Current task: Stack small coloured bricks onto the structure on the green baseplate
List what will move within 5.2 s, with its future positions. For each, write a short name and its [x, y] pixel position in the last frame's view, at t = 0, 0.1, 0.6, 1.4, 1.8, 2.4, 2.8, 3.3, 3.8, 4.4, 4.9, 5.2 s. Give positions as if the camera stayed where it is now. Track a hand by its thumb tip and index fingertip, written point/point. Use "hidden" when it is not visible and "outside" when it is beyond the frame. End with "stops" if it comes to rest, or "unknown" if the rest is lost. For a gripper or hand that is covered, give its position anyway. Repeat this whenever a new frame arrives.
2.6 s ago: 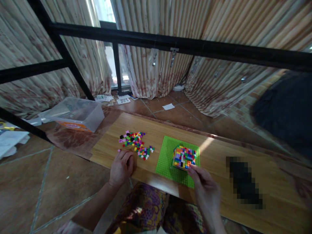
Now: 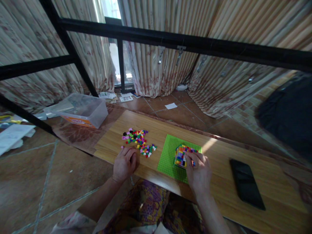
small white brick: [154, 148] [154, 148] [153, 148] [155, 149] [178, 163] [188, 155] [187, 155] [187, 155] [187, 155] [187, 154] hidden hidden
right hand: [187, 156]/[185, 154] [181, 156]/[179, 154] [154, 150]/[153, 149] [157, 152]/[153, 148] [182, 167]/[176, 164] [190, 156]/[188, 156] [190, 157]/[188, 156] [190, 159]/[188, 156] [190, 159]/[187, 156] [191, 161]/[188, 155] [187, 175]/[184, 169] [156, 168]/[151, 164]

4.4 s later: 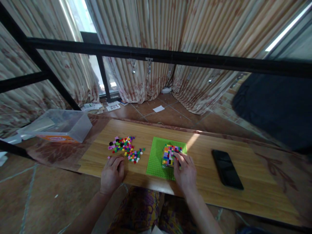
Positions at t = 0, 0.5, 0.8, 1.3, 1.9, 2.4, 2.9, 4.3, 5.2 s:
small white brick: [137, 160] [137, 160] [137, 160] [138, 160] [142, 161] [177, 163] [180, 160] [176, 153] [173, 151]
right hand: [176, 159]/[173, 153] [172, 174]/[170, 168] [144, 172]/[140, 170] [139, 162]/[135, 162] [145, 164]/[139, 162] [180, 164]/[178, 160] [180, 164]/[181, 159] [177, 155]/[176, 152] [176, 157]/[172, 152]

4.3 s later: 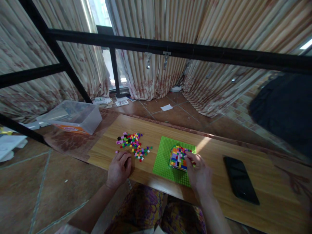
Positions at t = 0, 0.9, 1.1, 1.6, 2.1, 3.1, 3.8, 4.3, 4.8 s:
right hand: [187, 157]/[185, 154] [185, 159]/[181, 153] [186, 159]/[182, 152] [186, 159]/[184, 153] [187, 162]/[185, 154] [186, 162]/[183, 153] [142, 164]/[141, 160] [144, 161]/[141, 161] [147, 163]/[143, 158]

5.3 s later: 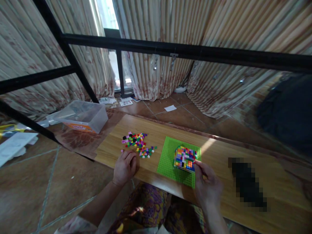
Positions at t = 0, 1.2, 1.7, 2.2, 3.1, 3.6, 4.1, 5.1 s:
small white brick: [195, 162] [191, 157] [190, 157] hidden hidden hidden hidden hidden
small green brick: [156, 148] [156, 148] [156, 148] [156, 148] [155, 147] [162, 155] [194, 156] [192, 157]
right hand: [195, 166]/[194, 164] [192, 158]/[193, 158] [192, 163]/[190, 158] [193, 165]/[194, 157] [156, 147]/[154, 150] [164, 158]/[160, 156] [197, 160]/[194, 158] [193, 158]/[196, 157]

